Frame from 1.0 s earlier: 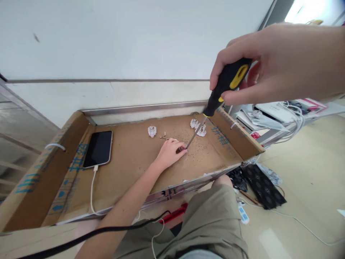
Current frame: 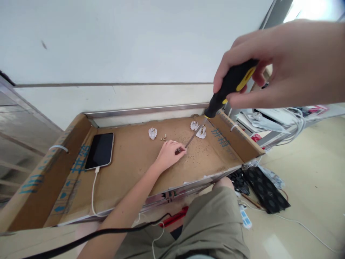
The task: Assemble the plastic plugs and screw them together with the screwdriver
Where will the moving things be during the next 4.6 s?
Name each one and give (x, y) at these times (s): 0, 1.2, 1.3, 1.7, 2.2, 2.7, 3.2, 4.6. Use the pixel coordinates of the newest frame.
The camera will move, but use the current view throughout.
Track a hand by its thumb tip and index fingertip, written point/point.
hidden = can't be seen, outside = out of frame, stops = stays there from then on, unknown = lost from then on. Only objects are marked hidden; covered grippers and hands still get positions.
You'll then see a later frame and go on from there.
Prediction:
black and yellow screwdriver: hidden (203, 116) (203, 116) (195, 117) (200, 113) (203, 116) (215, 106) (200, 150)
left hand: (186, 151)/(184, 152) (189, 152)/(186, 153) (189, 153)/(186, 153) (188, 152)/(187, 153) (186, 151)/(185, 152) (188, 150)/(185, 151) (173, 138)/(171, 137) (165, 147)/(163, 148)

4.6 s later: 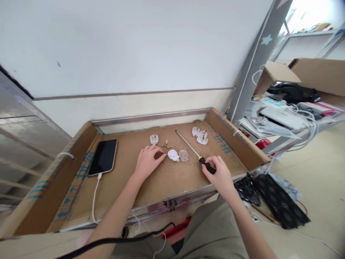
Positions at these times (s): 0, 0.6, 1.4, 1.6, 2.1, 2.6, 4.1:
left hand: (165, 154)/(163, 155) (166, 156)/(165, 155) (181, 152)/(182, 150) (182, 153)/(184, 152) (183, 157)/(185, 156) stops
right hand: (204, 166)/(206, 164) (204, 165)/(207, 164) (204, 164)/(207, 164) (204, 164)/(208, 164) (205, 165)/(207, 163) (205, 165)/(206, 163) (227, 214)/(219, 199)

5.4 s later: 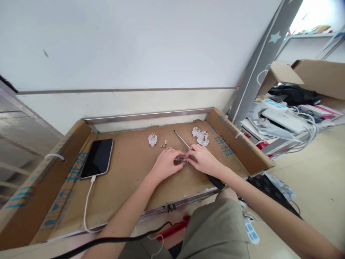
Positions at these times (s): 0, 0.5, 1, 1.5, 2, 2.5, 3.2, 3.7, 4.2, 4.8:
black and yellow screwdriver: (201, 163) (201, 163) (201, 163) (201, 163) (201, 163) (210, 154) (223, 128) (215, 129) (218, 125) (214, 121)
right hand: (187, 159)/(188, 156) (186, 160)/(187, 155) (186, 160)/(187, 156) (187, 159)/(188, 155) (186, 158)/(187, 154) (229, 173)/(223, 158) (257, 57)/(257, 91) (232, 72)/(236, 99) (233, 68)/(237, 94) (252, 60)/(235, 81)

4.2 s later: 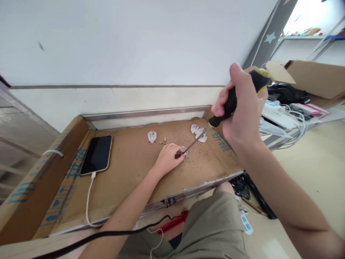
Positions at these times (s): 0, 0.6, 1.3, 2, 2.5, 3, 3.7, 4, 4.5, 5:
black and yellow screwdriver: (219, 118) (216, 114) (198, 110) (192, 111) (195, 110) (192, 108) (195, 112) (198, 113) (196, 112) (191, 112)
right hand: (234, 65)/(236, 90) (251, 57)/(235, 78) (196, 98)/(194, 86) (192, 102)/(185, 79) (197, 102)/(186, 88) (186, 99)/(193, 85) (188, 104)/(184, 77) (188, 94)/(198, 81) (187, 99)/(196, 82) (184, 101)/(185, 76)

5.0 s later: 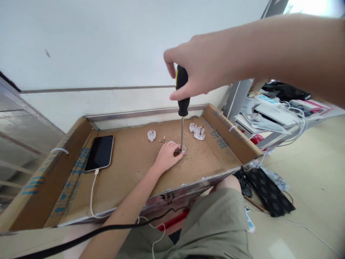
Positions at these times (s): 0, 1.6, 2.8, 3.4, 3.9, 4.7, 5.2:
black and yellow screwdriver: (183, 110) (186, 112) (188, 111) (198, 110) (206, 109) (205, 110) (203, 112)
right hand: (175, 100)/(176, 77) (181, 105)/(172, 85) (172, 90)/(182, 82) (193, 59)/(200, 88) (206, 59)/(213, 85) (204, 56)/(213, 87) (203, 64)/(213, 86)

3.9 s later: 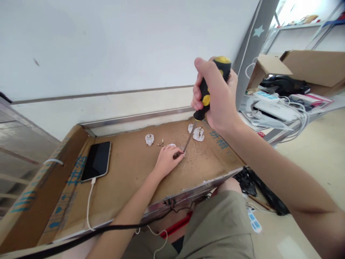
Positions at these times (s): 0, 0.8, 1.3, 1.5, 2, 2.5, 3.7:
right hand: (197, 59)/(207, 86) (194, 56)/(207, 89) (194, 64)/(207, 87) (213, 55)/(219, 78) (214, 47)/(222, 71) (211, 53)/(218, 74) (213, 47)/(220, 78)

